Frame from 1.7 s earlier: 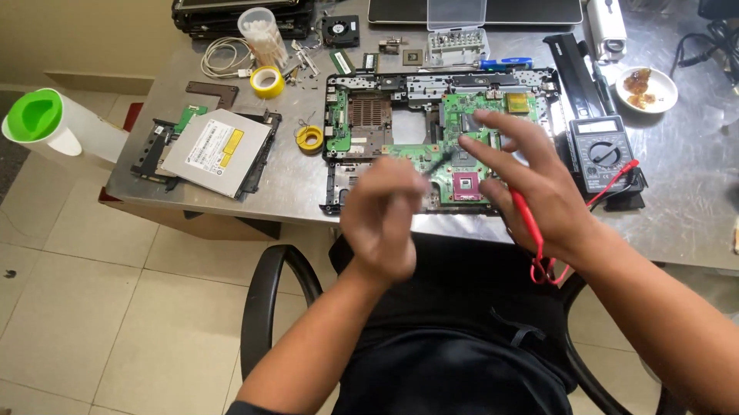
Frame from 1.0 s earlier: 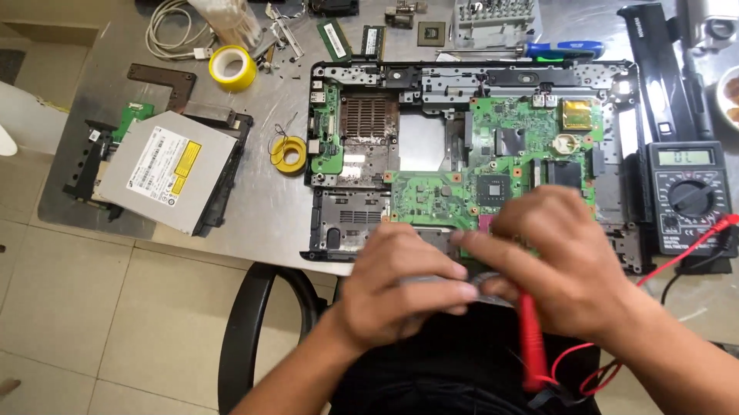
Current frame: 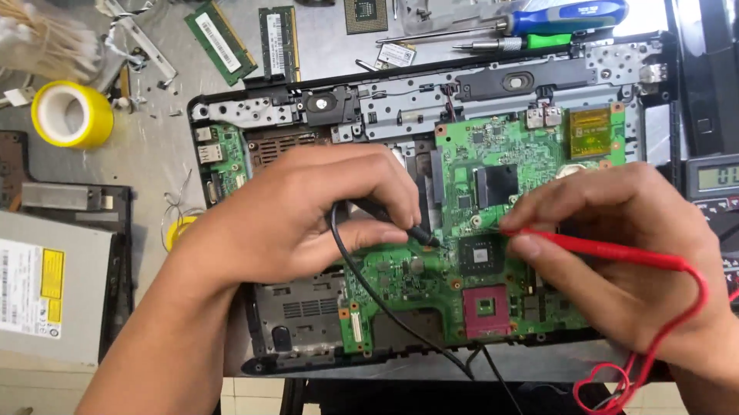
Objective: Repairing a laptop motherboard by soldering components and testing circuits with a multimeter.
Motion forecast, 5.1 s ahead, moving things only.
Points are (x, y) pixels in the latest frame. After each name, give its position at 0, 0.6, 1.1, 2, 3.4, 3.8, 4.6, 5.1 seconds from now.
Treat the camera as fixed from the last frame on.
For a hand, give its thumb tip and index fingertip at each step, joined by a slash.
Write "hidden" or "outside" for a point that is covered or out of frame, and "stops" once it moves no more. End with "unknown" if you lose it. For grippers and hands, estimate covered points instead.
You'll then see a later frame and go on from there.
black multimeter probe: (390, 219) (419, 216) (422, 221) (420, 219) stops
red multimeter probe: (591, 248) (562, 253) (551, 259) (549, 263) (539, 267) stops
left hand: (404, 236)/(406, 226) (418, 216)/(413, 216) (426, 228)/(417, 223) (422, 224)/(414, 224) (401, 233)/(405, 223) stops
right hand: (521, 244)/(555, 220) (507, 245)/(535, 261) (502, 251)/(525, 261) (504, 255)/(526, 263) (531, 249)/(535, 262) stops

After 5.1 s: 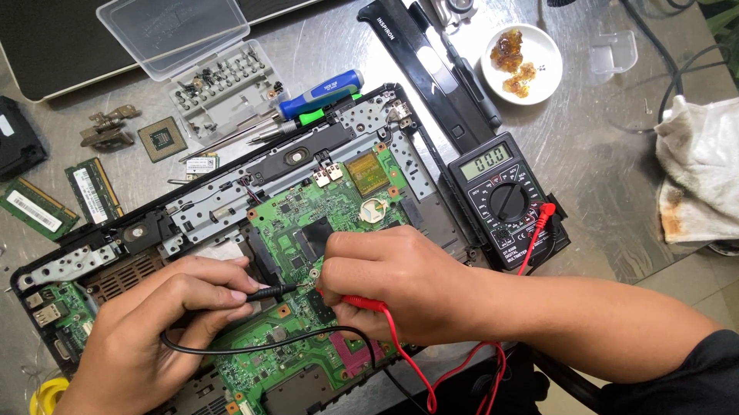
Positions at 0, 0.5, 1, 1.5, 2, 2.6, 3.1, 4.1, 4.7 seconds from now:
red multimeter probe: (349, 300) (350, 299) (351, 299) (352, 299) (352, 299) (352, 298) (351, 294) (358, 280) (356, 282)
right hand: (346, 285)/(342, 298) (350, 282)/(341, 298) (345, 287)/(343, 299) (350, 284)/(343, 299) (353, 282)/(345, 298) (350, 284)/(346, 298) (344, 282)/(339, 296) (337, 291)/(347, 292) (331, 292)/(347, 291)

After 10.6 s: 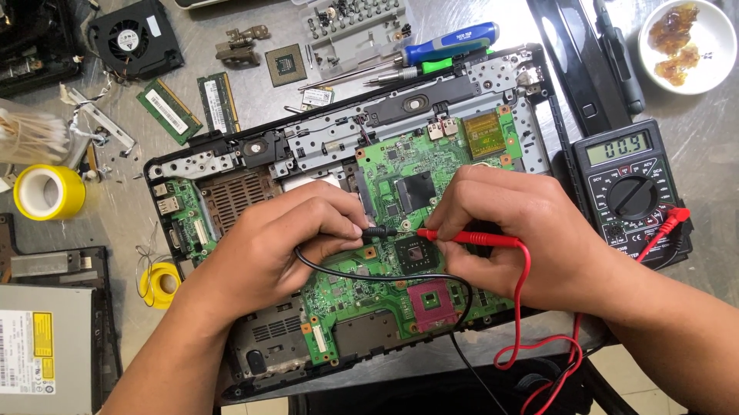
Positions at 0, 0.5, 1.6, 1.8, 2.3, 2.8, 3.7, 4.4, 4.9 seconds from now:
black multimeter probe: (353, 233) (354, 233) (354, 232) (354, 232) (354, 233) (327, 207) (339, 167) (342, 165) (349, 176)
red multimeter probe: (466, 237) (467, 236) (466, 236) (466, 236) (467, 236) (479, 190) (465, 163) (467, 162) (482, 170)
left hand: (355, 237)/(352, 239) (355, 237)/(352, 239) (354, 238)/(354, 241) (354, 236)/(352, 240) (354, 236)/(352, 240) (345, 220)/(326, 186) (347, 180)/(346, 152) (348, 180)/(350, 152) (359, 192)/(356, 158)
right hand: (441, 239)/(458, 244) (441, 238)/(459, 245) (440, 238)/(456, 243) (442, 239)/(457, 244) (442, 237)/(456, 243) (453, 190)/(459, 179) (448, 168)/(444, 161) (447, 167)/(453, 162) (469, 175)/(470, 178)

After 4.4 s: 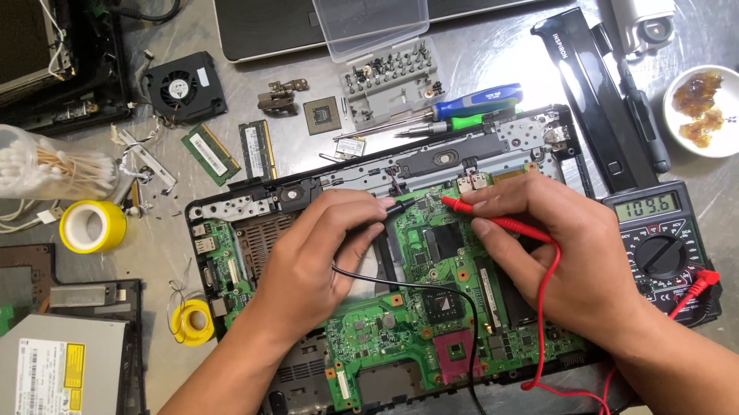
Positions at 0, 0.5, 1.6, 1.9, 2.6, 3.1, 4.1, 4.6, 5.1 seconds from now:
black multimeter probe: (375, 218) (381, 228) (385, 225) (386, 225) (389, 222) (389, 219) (372, 224) (352, 273) outside
red multimeter probe: (497, 220) (511, 228) (504, 228) (504, 229) (495, 234) (499, 237) (513, 230) (645, 204) outside
left hand: (379, 230)/(385, 207) (389, 242)/(391, 214) (389, 238)/(398, 214) (389, 239)/(398, 213) (390, 241)/(395, 214) (386, 236)/(389, 212) (381, 239)/(379, 210) (371, 285)/(336, 267) outside
right hand: (477, 223)/(483, 219) (498, 232)/(499, 235) (489, 231)/(487, 227) (487, 231)/(487, 227) (480, 236)/(484, 236) (484, 237)/(484, 237) (495, 232)/(495, 230) (619, 190)/(649, 188) outside

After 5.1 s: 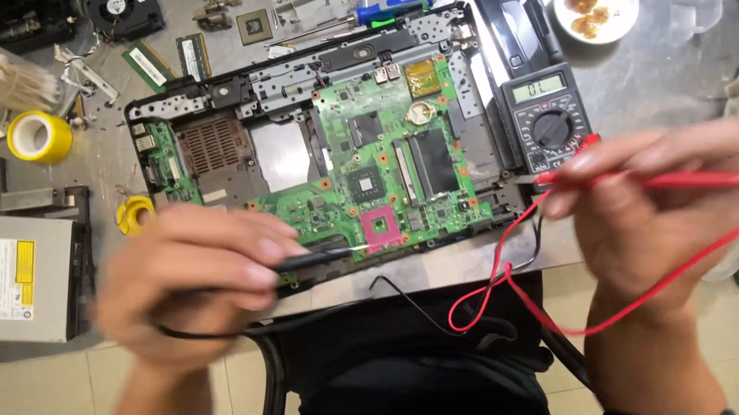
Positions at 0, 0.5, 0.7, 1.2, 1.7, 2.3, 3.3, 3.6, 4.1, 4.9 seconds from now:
black multimeter probe: (283, 265) (430, 264) (440, 252) (458, 234) (457, 232) (461, 231) (467, 228) (467, 229) (467, 229) (463, 234)
red multimeter probe: (647, 180) (558, 243) (562, 236) (555, 228) (547, 235) (543, 247) stops
left hand: (270, 287)/(263, 274) (427, 286)/(426, 280) (437, 268)/(432, 263) (450, 253)/(448, 249) (449, 250)/(446, 246) (452, 254)/(449, 249) (458, 247)/(454, 247) (457, 247)/(453, 247) (456, 249)/(454, 248) (454, 258)/(453, 252)
right hand: (606, 176)/(645, 164) (539, 236)/(569, 234) (542, 228)/(575, 233) (533, 224)/(567, 225) (525, 230)/(556, 234) (519, 245)/(552, 249) stops

